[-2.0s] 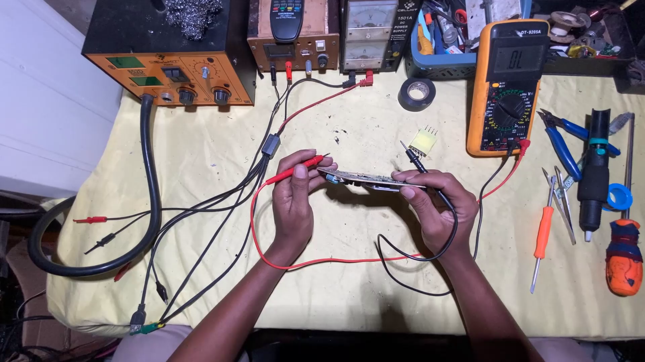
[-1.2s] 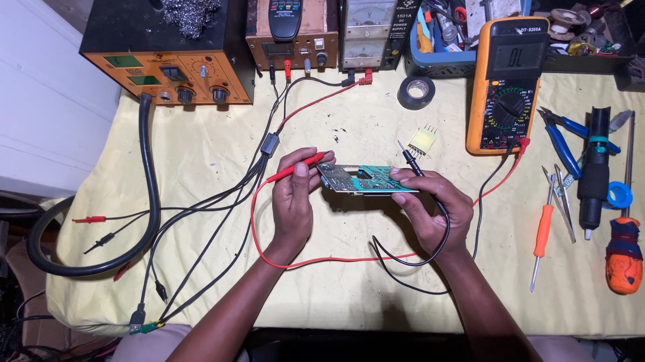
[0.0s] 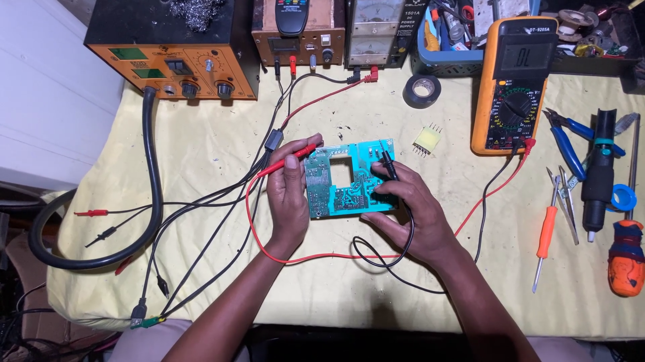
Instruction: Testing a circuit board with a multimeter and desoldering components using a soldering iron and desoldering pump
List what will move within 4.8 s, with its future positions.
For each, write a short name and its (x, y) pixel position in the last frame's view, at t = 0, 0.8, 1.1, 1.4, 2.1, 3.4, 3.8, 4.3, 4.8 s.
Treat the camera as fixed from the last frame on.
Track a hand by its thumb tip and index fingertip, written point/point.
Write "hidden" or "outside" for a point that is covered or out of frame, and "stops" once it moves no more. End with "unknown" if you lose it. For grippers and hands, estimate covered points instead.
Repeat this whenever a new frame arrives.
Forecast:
green circuit board: (351, 179) (350, 179) (350, 178) (352, 177) (354, 175) (360, 190) (362, 191) (366, 192) (367, 186)
red multimeter probe: (294, 157) (294, 156) (293, 156) (293, 157) (295, 157) (316, 165) (317, 166) (336, 189) (484, 178)
black multimeter probe: (391, 169) (394, 166) (396, 164) (400, 163) (405, 161) (397, 176) (397, 177) (410, 175) (489, 163)
left hand: (288, 158)/(305, 141) (289, 157)/(305, 140) (287, 158)/(304, 141) (286, 158)/(303, 141) (289, 158)/(304, 147) (323, 159)/(332, 158) (323, 160)/(333, 159) (349, 186)/(357, 163) (375, 231)/(375, 189)
right hand: (363, 213)/(374, 189) (365, 214)/(377, 183) (366, 213)/(379, 183) (367, 212)/(383, 183) (377, 201)/(389, 180) (387, 215)/(381, 191) (387, 214)/(383, 192) (391, 206)/(390, 183) (470, 177)/(465, 174)

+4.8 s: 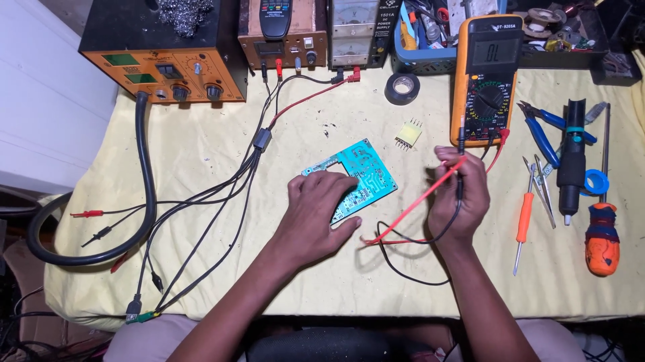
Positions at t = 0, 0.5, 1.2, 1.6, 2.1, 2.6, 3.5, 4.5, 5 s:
red multimeter probe: (457, 165) (460, 161) (470, 162) (468, 161) (468, 160) (469, 158) (451, 160) (432, 163) (430, 162)
black multimeter probe: (461, 151) (469, 138) (468, 138) (464, 141) (463, 142) (464, 141) (438, 143) (412, 153) (411, 153)
left hand: (360, 222)/(359, 182) (343, 201)/(331, 184) (330, 204)/(337, 185) (330, 205)/(339, 183) (360, 227)/(349, 196) (359, 230)/(357, 209) (353, 227)/(351, 213) (348, 227)/(346, 207) (342, 220)/(338, 202)
right hand: (443, 165)/(440, 162) (449, 161)/(446, 161) (456, 161)/(447, 151) (454, 160)/(444, 150) (454, 161)/(443, 148) (458, 161)/(446, 148) (439, 166)/(423, 159) (420, 173)/(405, 168) (418, 174)/(404, 169)

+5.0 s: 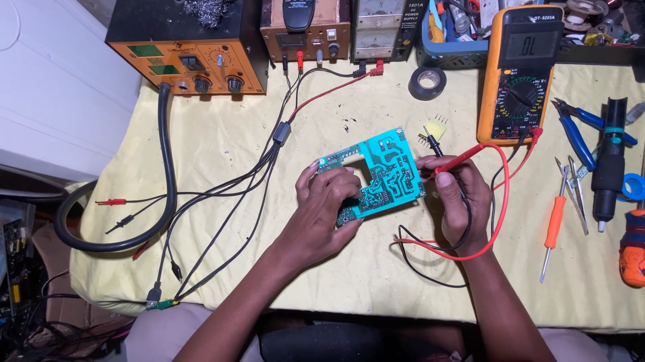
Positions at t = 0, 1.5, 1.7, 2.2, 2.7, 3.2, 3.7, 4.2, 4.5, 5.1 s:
green circuit board: (368, 176) (366, 161) (363, 160) (365, 170) (374, 187) (372, 178) (372, 180) (370, 182) (365, 182) (342, 146)
red multimeter probe: (457, 160) (474, 153) (473, 153) (465, 155) (459, 155) (460, 153) (465, 156) (466, 158) (461, 160) (480, 148)
black multimeter probe: (436, 150) (458, 141) (457, 141) (448, 141) (437, 147) (437, 146) (438, 147) (437, 149) (432, 152) (462, 134)
left hand: (361, 217)/(358, 199) (321, 168)/(328, 176) (311, 159)/(329, 170) (304, 153)/(334, 171) (314, 158)/(345, 180) (311, 158)/(345, 164) (322, 162)/(341, 170) (324, 169)/(344, 177) (323, 169)/(345, 180) (329, 169)/(326, 150)
right hand: (444, 172)/(428, 166) (468, 162)/(450, 158) (467, 161)/(449, 158) (456, 164)/(440, 159) (449, 167)/(431, 165) (452, 165)/(433, 162) (459, 167)/(441, 163) (464, 169)/(442, 165) (459, 170)/(437, 168) (475, 155)/(459, 147)

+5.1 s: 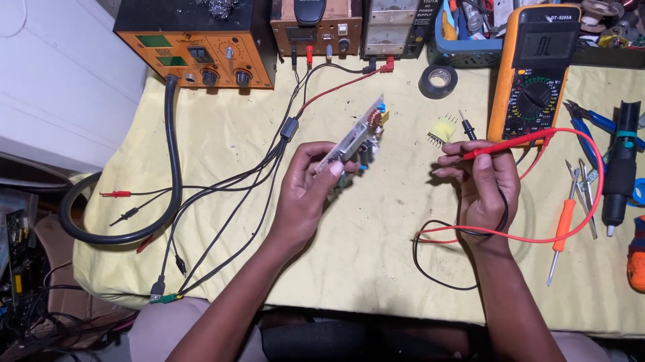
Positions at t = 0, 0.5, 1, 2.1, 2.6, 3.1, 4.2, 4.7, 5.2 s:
green circuit board: (353, 143) (372, 173) (368, 174) (363, 166) (363, 160) (365, 159) (365, 166) stops
red multimeter probe: (492, 149) (492, 148) (512, 135) (612, 187) (574, 206) stops
black multimeter probe: (471, 134) (479, 133) (527, 161) (622, 211) (590, 212) stops
black desoldering pump: (621, 166) (621, 166) (621, 166) (621, 166) (621, 166) (621, 166) (629, 165) outside (334, 150)
left hand: (339, 166)/(336, 147) (371, 209)/(379, 189) (375, 216)/(375, 196) (363, 208)/(366, 180) (352, 199)/(364, 175) (356, 196)/(366, 183) (637, 184)/(615, 169) outside/(618, 172) (345, 164)/(329, 141)
right hand: (487, 156)/(470, 147) (484, 154)/(473, 142) (506, 149)/(500, 140) (633, 208)/(610, 187) (619, 221)/(604, 189) outside unknown

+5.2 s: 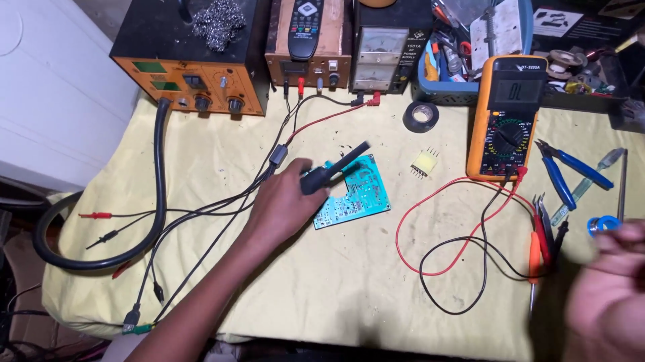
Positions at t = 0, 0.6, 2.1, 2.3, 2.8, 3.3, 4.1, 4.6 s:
green circuit board: (348, 193) (345, 193) (352, 210) (353, 211) (358, 207) (357, 210) (356, 213) (360, 218)
black desoldering pump: (317, 178) (303, 192) (316, 212) (314, 210) (319, 214) (334, 244) (309, 199) (316, 216)
blue-handled soldering iron: hidden (401, 208) (418, 210) (420, 210) (437, 197) (414, 208) (417, 221) (430, 209)
left hand: (328, 193)/(313, 169) (317, 209)/(305, 178) (326, 230)/(309, 203) (327, 240)/(308, 206) (331, 238)/(305, 225) (337, 260)/(321, 255) (316, 212)/(316, 202) (317, 229)/(309, 228)
right hand: (635, 245)/(628, 204) (397, 224)/(404, 198) (412, 225)/(421, 200) (414, 220)/(422, 195) (427, 209)/(438, 180) (406, 216)/(413, 187) (397, 232)/(406, 207) (416, 209)/(419, 191)

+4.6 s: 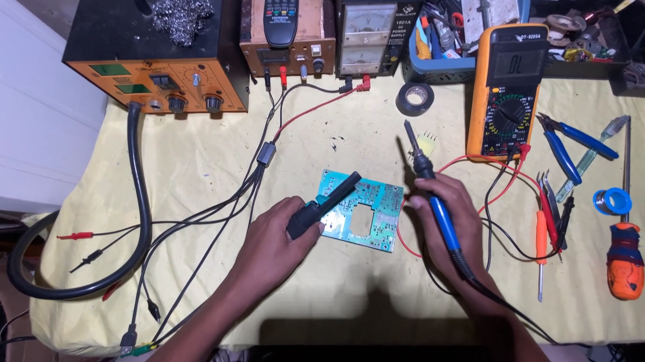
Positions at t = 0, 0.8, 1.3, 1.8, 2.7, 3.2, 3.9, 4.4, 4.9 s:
blue-handled soldering iron: (434, 199) (477, 188) (467, 188) (462, 199) stops
left hand: (315, 226)/(307, 225) (326, 235)/(306, 236) (326, 234)/(304, 237) (324, 233)/(315, 211) (324, 232)/(320, 198) (323, 232)/(321, 197) (323, 232)/(321, 195) (323, 232)/(321, 196) (321, 238)/(318, 201)
right hand: (418, 198)/(420, 179) (466, 177)/(466, 181) (451, 183)/(450, 185) (454, 204)/(449, 191) (451, 199)/(443, 191) stops

